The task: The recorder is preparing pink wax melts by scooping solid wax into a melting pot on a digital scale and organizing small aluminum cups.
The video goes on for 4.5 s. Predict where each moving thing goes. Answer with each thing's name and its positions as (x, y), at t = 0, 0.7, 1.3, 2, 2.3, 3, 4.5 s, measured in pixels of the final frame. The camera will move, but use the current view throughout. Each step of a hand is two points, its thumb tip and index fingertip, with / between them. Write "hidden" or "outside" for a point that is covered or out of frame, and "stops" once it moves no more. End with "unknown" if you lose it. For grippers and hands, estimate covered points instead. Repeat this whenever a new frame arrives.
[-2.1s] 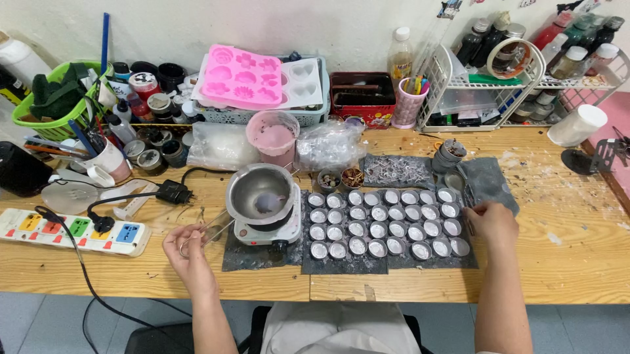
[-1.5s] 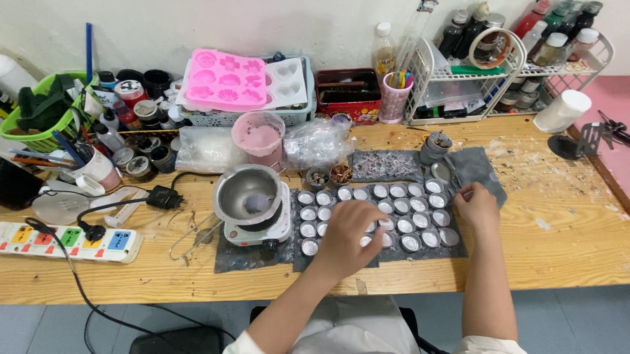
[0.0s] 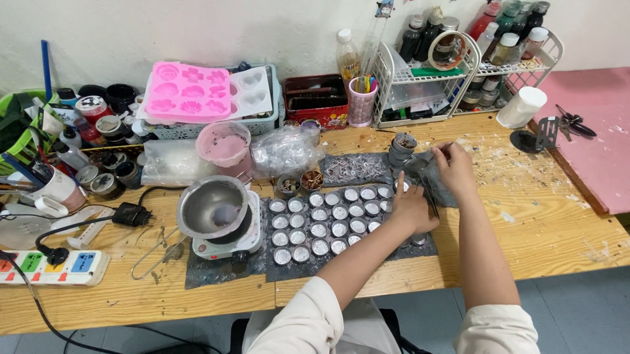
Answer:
metal spoon: (429, 160) (436, 160) (279, 183) (219, 217) (215, 204) (227, 213) (220, 229)
left hand: (438, 223)/(416, 204) (416, 232)/(410, 204) (155, 258)/(110, 256) (123, 253)/(146, 257) (124, 246)/(146, 253) (120, 245)/(144, 251) (130, 235)/(143, 238)
right hand: (434, 149)/(438, 149) (441, 159)/(441, 156) (297, 182)/(290, 175) (214, 220)/(212, 214) (216, 212)/(210, 205) (244, 231)/(227, 222) (391, 161)/(411, 146)

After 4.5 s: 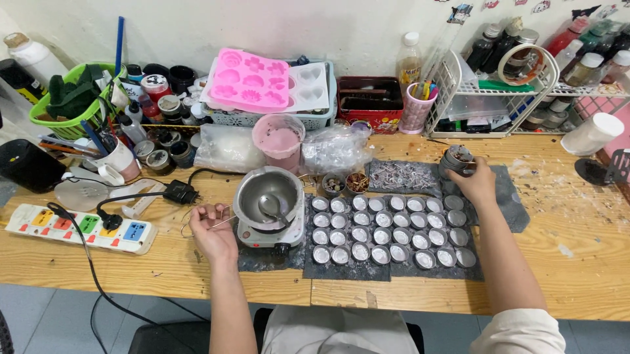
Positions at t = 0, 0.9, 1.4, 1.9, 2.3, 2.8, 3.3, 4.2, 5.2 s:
metal spoon: (278, 213) (278, 213) (278, 213) (278, 213) (278, 213) (278, 213) (278, 213) (270, 201) (279, 215)
orange-handled scissors: (441, 149) (441, 149) (460, 150) (509, 204) (503, 224) (495, 228) stops
left hand: (192, 210)/(203, 214) (188, 213)/(199, 216) (188, 215)/(199, 218) (191, 216)/(203, 220) (194, 217)/(205, 221) (193, 217)/(204, 219) (197, 218)/(204, 221) (188, 225)/(199, 225) (190, 225)/(203, 227)
right hand: (448, 172)/(470, 159) (463, 167)/(464, 154) (469, 168)/(473, 155) (511, 208)/(507, 197) (508, 231)/(499, 214) (530, 227)/(511, 212) (306, 251)/(303, 208) (272, 205)/(266, 199) (283, 217)/(281, 213)

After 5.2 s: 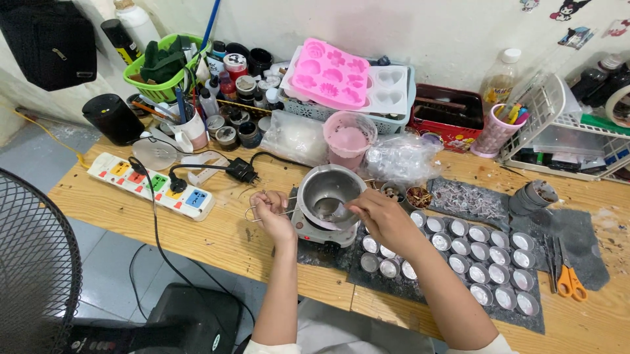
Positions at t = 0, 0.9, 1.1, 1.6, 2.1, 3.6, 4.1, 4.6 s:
metal spoon: (345, 207) (350, 211) (355, 188) (349, 203) (346, 198) (348, 213) (354, 200) (357, 195)
left hand: (255, 196)/(266, 202) (260, 197)/(264, 199) (261, 198)/(265, 200) (262, 196)/(264, 199) (263, 198)/(265, 199) (264, 198)/(266, 198) (254, 200)/(240, 189) (298, 210)/(283, 198)
right hand: (352, 210)/(350, 207) (356, 214)/(356, 210) (360, 201)/(358, 194) (355, 216)/(356, 210) (352, 211)/(351, 203) (354, 221)/(357, 216) (359, 210)/(360, 204) (361, 207)/(363, 202)

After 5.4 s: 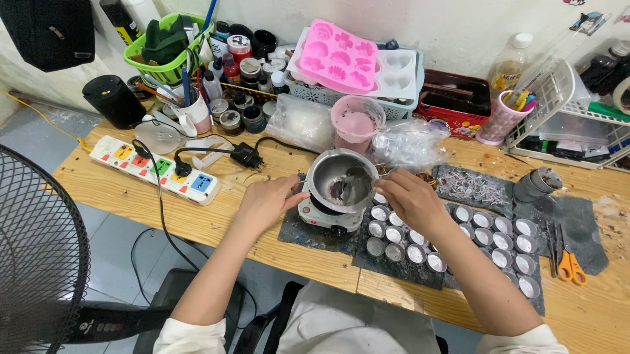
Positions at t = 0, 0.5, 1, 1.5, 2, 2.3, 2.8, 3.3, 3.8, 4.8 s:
metal spoon: (368, 177) (364, 196) (363, 192) (363, 198) (362, 199) (372, 184) (371, 179) (368, 177) (372, 180) (364, 195)
left hand: (308, 196)/(293, 183) (307, 195)/(291, 190) (310, 202)/(297, 197) (311, 205)/(301, 194) (312, 206)/(303, 193) (312, 207)/(307, 190) stops
right hand: (378, 191)/(377, 183) (371, 199)/(372, 193) (372, 201)/(370, 191) (372, 218)/(372, 209) (371, 219)/(369, 208) (378, 206)/(377, 197) (377, 211)/(374, 197) (376, 203)/(374, 190) (383, 207)/(381, 194) (379, 220)/(375, 208)

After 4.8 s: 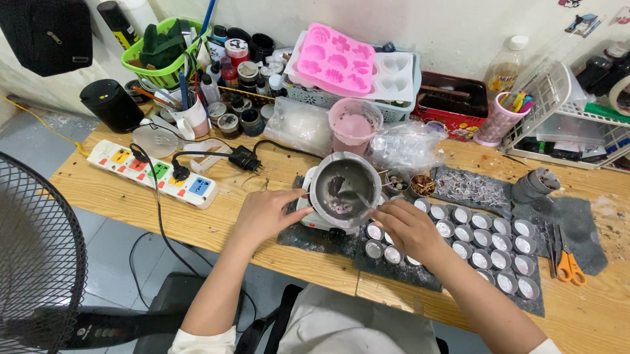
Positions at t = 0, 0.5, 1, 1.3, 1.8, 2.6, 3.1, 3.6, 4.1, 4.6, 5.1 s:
metal spoon: (362, 200) (366, 196) (371, 192) (363, 208) (369, 187) (354, 206) (362, 195) (366, 179) stops
left hand: (310, 213)/(304, 193) (310, 213)/(306, 192) (310, 213)/(304, 192) (311, 213)/(306, 193) (311, 212)/(306, 193) (312, 212)/(306, 193) (309, 207)/(303, 189) (308, 206)/(300, 190) (300, 195)/(290, 183) (320, 143)/(314, 123) (345, 146)/(352, 107)
right hand: (378, 224)/(374, 212) (379, 222)/(376, 209) (380, 217)/(378, 206) (376, 218)/(374, 215) (385, 213)/(382, 204) (369, 225)/(365, 217) (381, 213)/(376, 204) (383, 196)/(377, 189) (393, 191)/(386, 189) (404, 183)/(395, 184) (395, 180)/(386, 180)

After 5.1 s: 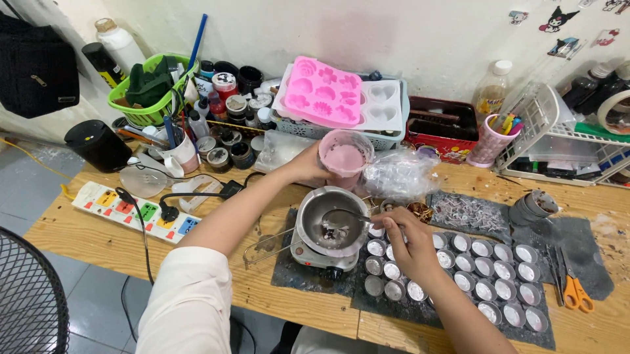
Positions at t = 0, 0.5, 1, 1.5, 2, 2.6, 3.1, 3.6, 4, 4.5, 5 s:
metal spoon: (356, 215) (355, 216) (355, 215) (385, 211) (452, 207) (372, 253) (374, 239) (418, 226) (480, 244) (517, 271) (491, 253)
plastic cup of pink wax: (345, 158) (345, 157) (337, 124) (296, 187) (314, 336) (326, 329) (331, 306) (380, 303) (485, 313) (517, 294) (500, 277)
left hand: (335, 179)/(340, 139) (346, 181)/(346, 139) (338, 145)/(323, 104) (311, 207)/(278, 132) (331, 313)/(285, 239) (344, 291)/(306, 242) (344, 285)/(315, 232) (377, 279)/(343, 215) (455, 307)/(442, 241) (492, 306)/(478, 240) (487, 293)/(460, 231)
right hand: (385, 219)/(376, 219) (381, 220)/(373, 219) (384, 218)/(375, 218) (425, 217)/(411, 214) (516, 224)/(497, 221) (410, 289)/(400, 279) (413, 266)/(402, 261) (468, 249)/(458, 237) (516, 275)/(516, 247) (572, 300)/(557, 277) (525, 279)/(520, 255)

